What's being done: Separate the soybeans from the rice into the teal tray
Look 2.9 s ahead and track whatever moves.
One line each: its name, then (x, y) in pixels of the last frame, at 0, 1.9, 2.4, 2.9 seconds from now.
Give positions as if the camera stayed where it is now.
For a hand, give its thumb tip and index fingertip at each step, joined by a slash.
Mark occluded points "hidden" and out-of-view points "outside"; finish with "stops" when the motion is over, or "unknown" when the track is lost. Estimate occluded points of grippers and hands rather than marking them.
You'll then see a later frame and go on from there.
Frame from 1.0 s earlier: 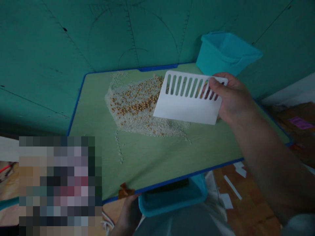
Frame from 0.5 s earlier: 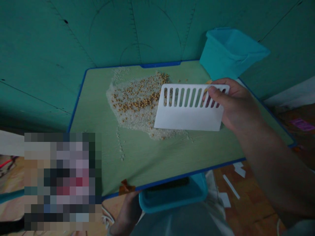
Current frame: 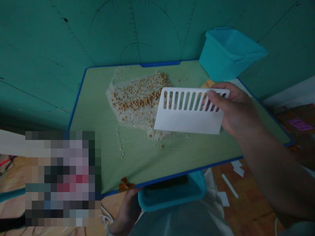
white slotted plastic scraper: (191, 111) (170, 123) (167, 124) (167, 135)
right hand: (206, 92)/(212, 92) (184, 103)/(189, 103) (180, 103)/(184, 104) (180, 113)/(184, 113)

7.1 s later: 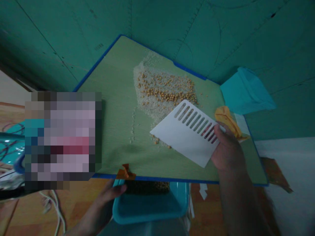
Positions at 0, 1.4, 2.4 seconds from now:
white slotted plastic scraper: (190, 132) (181, 156) (184, 160)
right hand: (215, 124)/(210, 126) (208, 140)/(205, 139) (214, 145)/(212, 142)

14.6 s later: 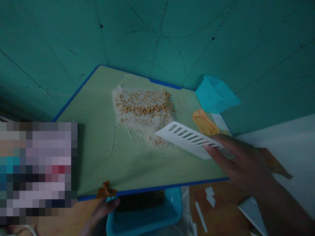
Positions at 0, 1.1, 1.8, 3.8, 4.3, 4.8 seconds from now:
white slotted plastic scraper: (192, 140) (185, 162) (183, 173) hidden hidden (188, 200)
right hand: (209, 146)/(202, 146) (207, 167)/(200, 168) (209, 183)/(202, 184) unknown

